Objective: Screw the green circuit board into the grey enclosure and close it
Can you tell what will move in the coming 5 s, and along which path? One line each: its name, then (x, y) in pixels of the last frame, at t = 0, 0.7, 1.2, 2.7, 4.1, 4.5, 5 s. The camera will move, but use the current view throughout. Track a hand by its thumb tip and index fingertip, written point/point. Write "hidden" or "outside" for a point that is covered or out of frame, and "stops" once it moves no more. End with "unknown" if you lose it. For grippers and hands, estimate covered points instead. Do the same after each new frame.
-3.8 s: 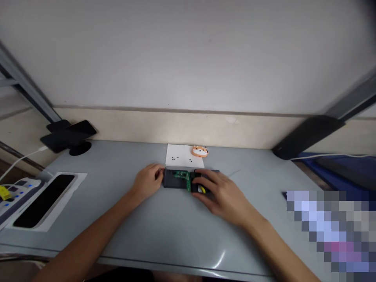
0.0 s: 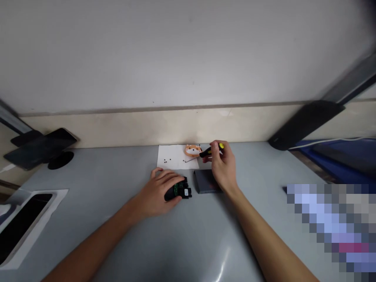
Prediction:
black and yellow screwdriver: (207, 153) (214, 152) (216, 153) (218, 154) (215, 158) (215, 160) (212, 161)
tiny black screw: (185, 162) (188, 164) (189, 165) (190, 169) (188, 176) (187, 177) (187, 179)
left hand: (179, 196)/(186, 181) (180, 197)/(185, 182) (163, 179)/(165, 180) (162, 182)/(164, 182) (180, 200)/(188, 183) (184, 198)/(188, 181) (184, 198)/(188, 180)
right hand: (213, 144)/(210, 146) (229, 139)/(222, 145) (230, 138)/(222, 144) (232, 137)/(223, 145) (227, 138)/(221, 147) (228, 139)/(220, 148) (225, 140)/(217, 150)

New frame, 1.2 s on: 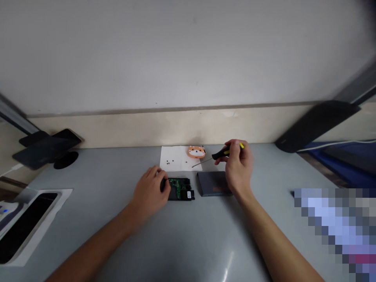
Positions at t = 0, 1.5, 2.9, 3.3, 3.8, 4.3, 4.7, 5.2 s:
black and yellow screwdriver: (220, 154) (222, 156) (220, 159) (219, 162) (216, 163) (213, 166) (209, 169) (206, 171)
tiny black screw: (192, 167) (193, 170) (191, 178) (190, 179) (190, 181) hidden hidden hidden
left hand: (166, 181)/(167, 181) (164, 183)/(166, 183) (183, 202)/(191, 185) (187, 200)/(191, 182) (187, 200)/(191, 182) (185, 189)/(186, 185) (185, 189)/(185, 190) (183, 189)/(185, 191)
right hand: (235, 139)/(226, 145) (237, 139)/(228, 146) (231, 140)/(225, 149) (233, 140)/(225, 150) (230, 142)/(221, 152) (224, 145)/(216, 154) (219, 149)/(212, 158) (213, 154)/(208, 160)

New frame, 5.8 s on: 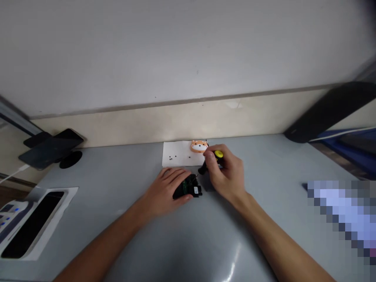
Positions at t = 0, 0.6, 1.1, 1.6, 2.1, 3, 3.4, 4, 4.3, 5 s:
left hand: (192, 196)/(193, 175) (189, 194)/(193, 177) (190, 195)/(194, 177) (189, 194)/(192, 181) (190, 194)/(191, 187) stops
right hand: (206, 153)/(205, 156) (202, 156)/(203, 157) (200, 158)/(199, 160) (205, 154)/(196, 159) (206, 150)/(197, 162) (211, 148)/(198, 150) (208, 148)/(213, 157) (211, 145)/(212, 157) (207, 151)/(207, 161) (204, 152)/(211, 155)

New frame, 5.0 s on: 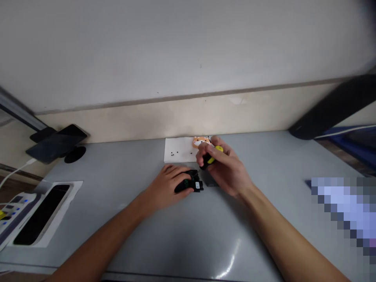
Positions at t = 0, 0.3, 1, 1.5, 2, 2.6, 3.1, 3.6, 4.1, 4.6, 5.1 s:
right hand: (206, 147)/(214, 150) (216, 139)/(204, 141) (218, 139)/(213, 144) (221, 133)/(207, 144) (216, 137)/(218, 152) (212, 143)/(217, 152) (215, 141)/(210, 151) (213, 137)/(205, 146) (218, 134)/(207, 142) (223, 135)/(210, 147) (213, 138)/(210, 143)

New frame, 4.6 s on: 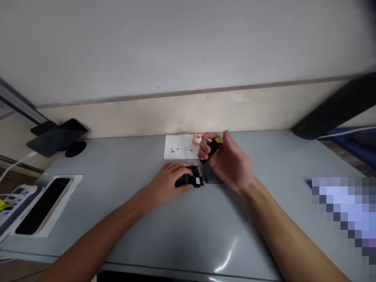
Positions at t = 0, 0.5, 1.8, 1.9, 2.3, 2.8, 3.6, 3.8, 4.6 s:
black and yellow screwdriver: (210, 152) (212, 152) (220, 143) (220, 140) (219, 139) (215, 139) (204, 144) stops
tiny black screw: (191, 150) (191, 150) (191, 150) (191, 150) (192, 150) (188, 152) (174, 160) (172, 159) (175, 162)
left hand: (192, 186)/(193, 176) (195, 187)/(197, 180) (195, 188)/(197, 177) (193, 184)/(193, 172) (169, 159)/(170, 153) (171, 159)/(172, 155) (174, 162)/(175, 162) (173, 161)/(175, 162) (176, 163)/(177, 165)
right hand: (224, 131)/(211, 144) (214, 135)/(210, 140) (230, 128)/(224, 133) (233, 127)/(227, 132) (230, 129)/(225, 131) (227, 128)/(221, 131) (217, 132)/(210, 134) (217, 132)/(210, 133) (213, 133)/(208, 133)

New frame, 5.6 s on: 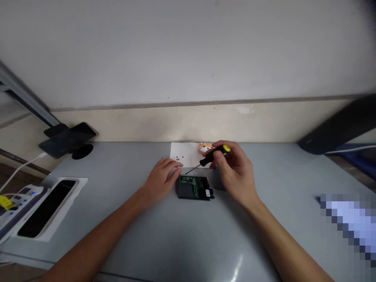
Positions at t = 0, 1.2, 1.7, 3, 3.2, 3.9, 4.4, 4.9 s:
black and yellow screwdriver: (208, 158) (197, 165) (194, 160) (202, 161) (200, 159) (202, 161) stops
left hand: (180, 170)/(184, 167) (184, 176)/(186, 179) (183, 175)/(184, 180) (184, 176)/(185, 180) (184, 176)/(185, 180) (181, 176)/(186, 180) stops
right hand: (214, 151)/(212, 147) (199, 161)/(196, 155) (188, 145)/(197, 150) (207, 143)/(204, 155) (213, 140)/(197, 150) (205, 144)/(203, 157) (209, 142)/(205, 155) (213, 139)/(205, 151)

